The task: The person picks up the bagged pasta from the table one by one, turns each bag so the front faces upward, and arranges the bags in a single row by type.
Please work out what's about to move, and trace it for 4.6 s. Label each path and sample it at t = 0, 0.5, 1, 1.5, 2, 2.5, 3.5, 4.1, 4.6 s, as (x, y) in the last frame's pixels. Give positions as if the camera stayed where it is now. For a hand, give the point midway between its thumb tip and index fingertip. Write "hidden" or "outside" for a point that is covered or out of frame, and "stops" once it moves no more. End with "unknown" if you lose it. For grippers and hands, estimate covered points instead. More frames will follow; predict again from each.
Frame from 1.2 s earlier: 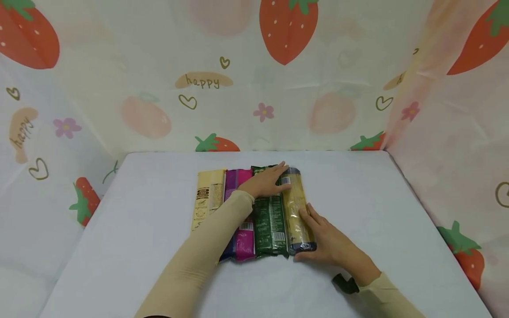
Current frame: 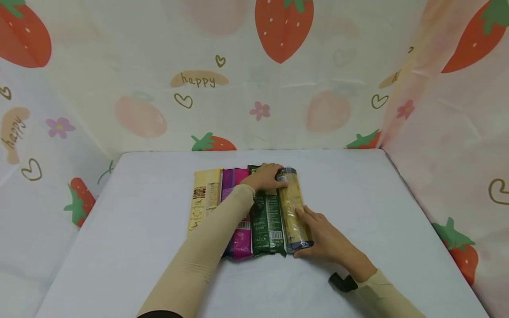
clear and navy spaghetti bag: (293, 209) (295, 209) (291, 205) (289, 202) (289, 201) (287, 198) (287, 197) (289, 196) (293, 191)
left hand: (281, 175) (279, 170) (275, 168) (271, 167) (270, 166) (268, 162) (269, 158) (270, 162) (275, 161)
right hand: (289, 226) (291, 228) (291, 224) (291, 221) (293, 220) (291, 217) (292, 216) (293, 215) (295, 212)

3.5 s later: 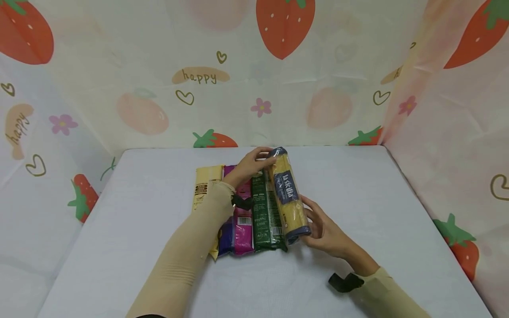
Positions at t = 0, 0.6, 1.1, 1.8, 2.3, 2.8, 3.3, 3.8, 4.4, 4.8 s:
clear and navy spaghetti bag: (288, 193) (290, 193) (294, 188) (303, 186) (305, 183) stops
left hand: (270, 155) (271, 159) (277, 158) (288, 163) (290, 164) (292, 164) (292, 164) (291, 165) (275, 164) (263, 164)
right hand: (293, 212) (294, 211) (296, 208) (305, 204) (307, 200) (308, 196) (309, 196) (310, 198) (308, 196) (301, 197)

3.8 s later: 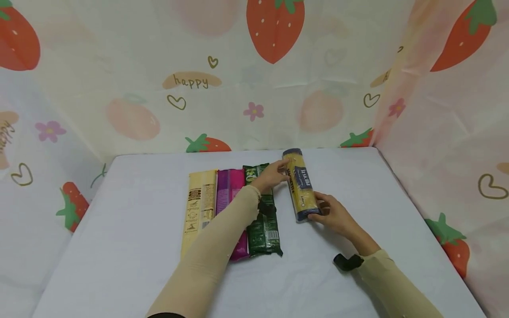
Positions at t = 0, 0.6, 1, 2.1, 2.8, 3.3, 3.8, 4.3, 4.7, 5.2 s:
left hand: (284, 167) (269, 167) (257, 168) (254, 172) (255, 174) (255, 174) (255, 175) (256, 171) (255, 167) (251, 161)
right hand: (304, 200) (302, 199) (295, 199) (262, 222) (257, 226) (255, 227) (260, 228) (264, 227) (267, 225) (268, 222)

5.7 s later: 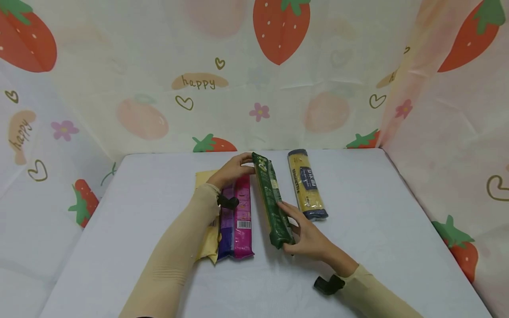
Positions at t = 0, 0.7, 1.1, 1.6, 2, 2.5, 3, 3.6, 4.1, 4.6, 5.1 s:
green pasta bag with red label: (271, 200) (272, 197) (274, 196) (273, 196) (270, 194) (270, 195) (268, 195) (266, 194) (269, 191) (272, 190) (273, 190)
right hand: (275, 218) (274, 215) (277, 212) (276, 213) (276, 210) (275, 211) (275, 210) (274, 212) (274, 209) (274, 204) (276, 203)

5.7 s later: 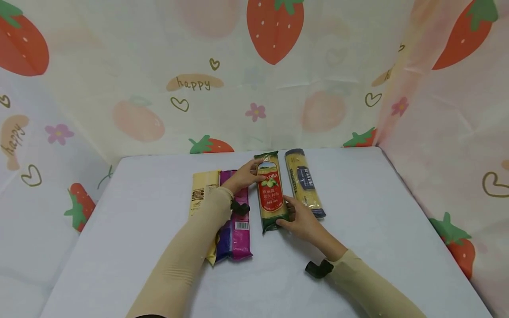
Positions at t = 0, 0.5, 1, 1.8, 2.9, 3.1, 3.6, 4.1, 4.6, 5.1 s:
left hand: (261, 168) (263, 168) (255, 169) (231, 169) (231, 177) (232, 177) (233, 178) (233, 179) (233, 179) (233, 172)
right hand: (275, 204) (277, 204) (275, 205) (257, 210) (233, 228) (230, 228) (228, 233) (232, 233) (234, 233) (239, 230)

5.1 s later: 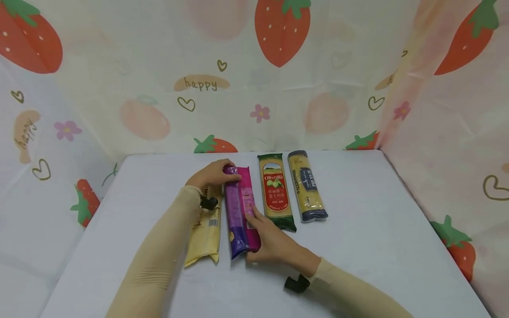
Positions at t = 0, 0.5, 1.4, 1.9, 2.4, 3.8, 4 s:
purple and pink pasta bag: (242, 210) (247, 203) (248, 195) (250, 194) (250, 191) stops
left hand: (236, 172) (231, 157) (236, 162) (236, 158) (233, 156) (230, 159) (229, 159)
right hand: (243, 229) (250, 223) (251, 214) (254, 210) (255, 208) (259, 204) (259, 203)

